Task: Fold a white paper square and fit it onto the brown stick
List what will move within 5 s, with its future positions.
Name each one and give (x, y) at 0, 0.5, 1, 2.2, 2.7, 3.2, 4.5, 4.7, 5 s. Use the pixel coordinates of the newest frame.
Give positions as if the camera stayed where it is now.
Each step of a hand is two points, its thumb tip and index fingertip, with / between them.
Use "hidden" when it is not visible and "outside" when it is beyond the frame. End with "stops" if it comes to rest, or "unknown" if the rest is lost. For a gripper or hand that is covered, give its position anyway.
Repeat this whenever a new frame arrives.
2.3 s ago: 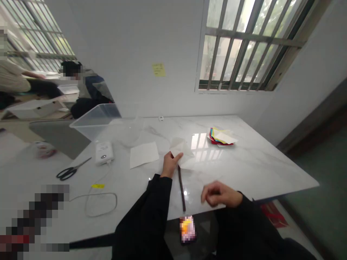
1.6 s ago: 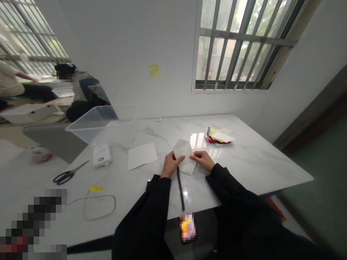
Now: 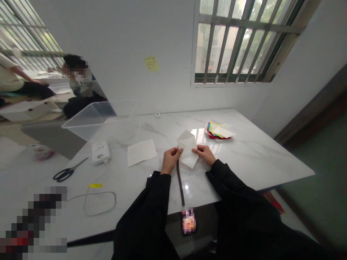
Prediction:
left hand: (184, 149)/(182, 152) (184, 149)/(182, 154) (185, 149)/(182, 154) (187, 150)/(186, 150) (187, 150)/(186, 151) (188, 151)/(186, 152) (190, 155)/(191, 151) (190, 151)/(188, 150) (190, 151)/(186, 146)

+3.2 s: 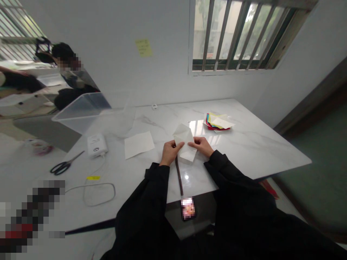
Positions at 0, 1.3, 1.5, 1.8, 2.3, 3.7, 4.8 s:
left hand: (185, 142)/(183, 144) (188, 147)/(188, 143) (187, 143)/(185, 142) (187, 143)/(183, 138) (185, 143)/(176, 130) (186, 143)/(181, 136) (187, 145)/(179, 132)
right hand: (188, 144)/(189, 145) (190, 136)/(190, 136) (189, 138)/(188, 138) (187, 140)/(186, 140) (187, 140)/(186, 140) (188, 139)/(187, 137) (192, 134)/(192, 137)

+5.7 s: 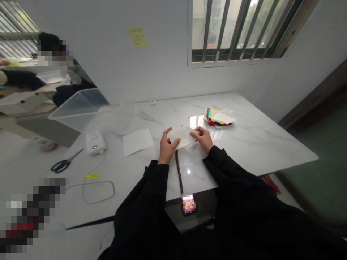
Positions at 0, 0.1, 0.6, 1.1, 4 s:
left hand: (181, 138)/(171, 129) (180, 139)/(171, 129) (181, 138)/(172, 128) (184, 139)/(177, 131) (181, 137)/(179, 138)
right hand: (189, 132)/(194, 133) (188, 133)/(193, 135) (186, 137)/(185, 137) (185, 139)/(183, 140) unknown

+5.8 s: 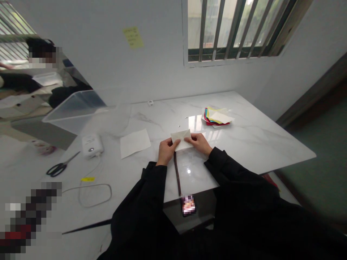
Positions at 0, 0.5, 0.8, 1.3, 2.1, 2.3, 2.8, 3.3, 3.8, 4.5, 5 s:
white folded paper square: (182, 139) (181, 140) (181, 140) (181, 140) (181, 140) (178, 140) (170, 135) (165, 133) (166, 134) (169, 136) (171, 136)
left hand: (181, 139)/(180, 138) (182, 140)/(180, 139) (182, 140)/(181, 140) (182, 140)/(180, 140) (182, 141)/(180, 141) (179, 140)/(178, 140) (170, 136)/(170, 136) (165, 135)/(164, 134) (167, 134)/(166, 134) (169, 135)/(169, 134) (172, 136)/(171, 135)
right hand: (184, 138)/(183, 140) (184, 138)/(185, 142) (184, 138)/(186, 142) (183, 139)/(185, 142) (183, 139)/(186, 143) (183, 139)/(185, 141) (190, 131)/(187, 136) (188, 133)/(187, 133) (181, 128)/(182, 126) (186, 132)/(187, 132) (188, 130)/(189, 130)

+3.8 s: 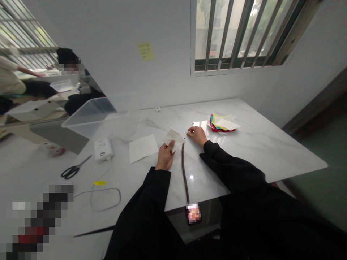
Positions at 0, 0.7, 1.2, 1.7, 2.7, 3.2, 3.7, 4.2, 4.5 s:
white folded paper square: (174, 139) (177, 141) (178, 141) (183, 140) (187, 141) stops
left hand: (174, 140)/(173, 140) (177, 141)/(176, 140) (180, 142)/(179, 140) (186, 140)/(184, 141) (189, 143)/(188, 143) stops
right hand: (188, 133)/(188, 131) (193, 138)/(194, 138) (195, 136)/(195, 136) (196, 135)/(197, 135) (190, 144)/(190, 143) (191, 144)/(191, 143) (190, 144)/(193, 132) (190, 144)/(191, 140) (191, 144)/(191, 141)

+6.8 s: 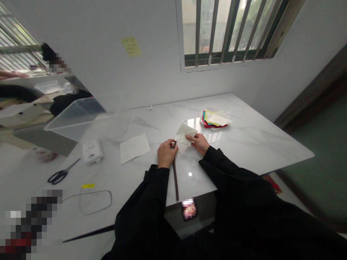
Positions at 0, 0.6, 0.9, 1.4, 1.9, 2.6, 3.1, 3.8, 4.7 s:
white folded paper square: (185, 136) (186, 133) (186, 133) (186, 134) (184, 136) (188, 144) (187, 143) (184, 143) (185, 137)
brown stick: (175, 170) (167, 164) (167, 164) (166, 165) (166, 168) (167, 169) (169, 171) stops
left hand: (176, 146)/(176, 142) (169, 139)/(168, 135) (172, 140)/(168, 134) (169, 138)/(167, 137) (172, 141)/(172, 134) (175, 142)/(175, 135) (181, 146)/(182, 139) (182, 147)/(184, 141) (179, 147)/(180, 140)
right hand: (186, 136)/(186, 134) (186, 136)/(186, 134) (187, 136)/(186, 134) (186, 136)/(186, 134) (185, 138)/(184, 136) (184, 146)/(184, 146) (184, 142)/(184, 142) (184, 144)/(184, 142) (187, 139)/(186, 132)

